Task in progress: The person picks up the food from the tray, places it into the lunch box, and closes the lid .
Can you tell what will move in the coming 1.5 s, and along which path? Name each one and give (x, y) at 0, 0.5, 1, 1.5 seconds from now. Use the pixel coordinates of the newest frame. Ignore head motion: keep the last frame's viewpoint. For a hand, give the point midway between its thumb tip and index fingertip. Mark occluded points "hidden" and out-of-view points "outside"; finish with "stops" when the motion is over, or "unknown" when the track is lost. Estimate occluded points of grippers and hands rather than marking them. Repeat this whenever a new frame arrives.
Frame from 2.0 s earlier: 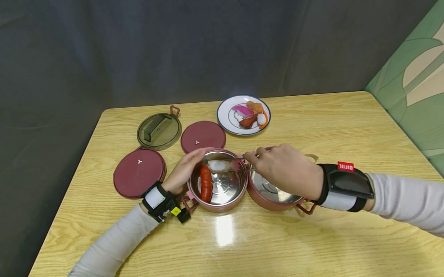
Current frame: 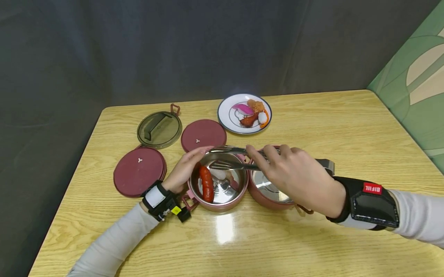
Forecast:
metal tongs: (250, 159) (260, 127) (261, 113) (265, 105)
right hand: (267, 154) (268, 129) (270, 115) (274, 109)

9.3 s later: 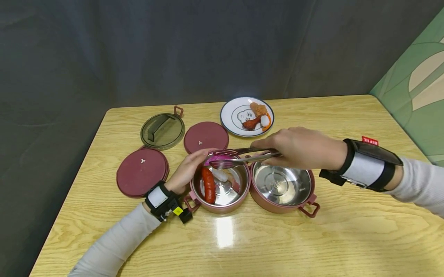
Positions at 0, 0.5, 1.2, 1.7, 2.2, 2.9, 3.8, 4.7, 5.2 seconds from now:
metal tongs: (254, 155) (252, 166) (252, 178) (252, 180) (252, 179) (250, 179) (249, 181) (251, 177) (256, 170)
purple sweet potato piece: (218, 160) (218, 174) (223, 188) (227, 190) (228, 190) (230, 188) (227, 192) stops
right hand: (263, 159) (262, 172) (262, 182) (262, 183) (264, 183) (263, 179) (259, 182) (260, 180) (269, 171)

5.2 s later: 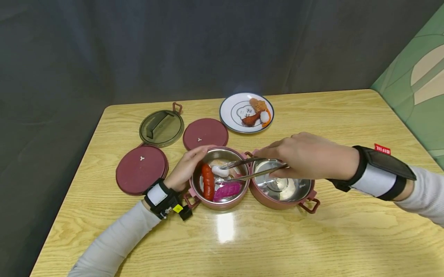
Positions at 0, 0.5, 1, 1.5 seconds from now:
metal tongs: (255, 168) (268, 151) (276, 135) (280, 124)
small pink steel lunch box bowl: (219, 178) (219, 178) (209, 179) (197, 177)
left hand: (217, 148) (216, 148) (205, 149) (191, 149)
right hand: (268, 168) (281, 154) (289, 139) (293, 127)

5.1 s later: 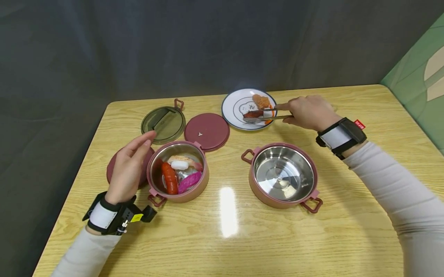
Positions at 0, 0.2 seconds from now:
left hand: (157, 136) (167, 136)

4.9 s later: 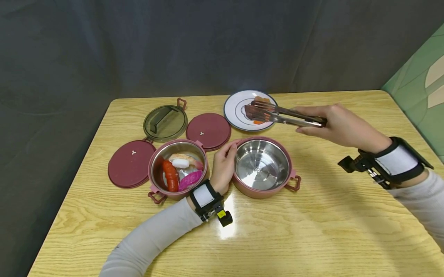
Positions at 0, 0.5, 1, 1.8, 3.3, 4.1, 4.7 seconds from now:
metal tongs: (286, 116) (286, 126) (286, 137) (280, 148) (272, 151) (271, 154) (276, 148)
brown chicken drumstick: (253, 112) (254, 123) (254, 135) (254, 148) (252, 154) stops
right hand: (301, 122) (303, 132) (302, 143) (297, 153) (285, 155) (283, 158) (292, 150)

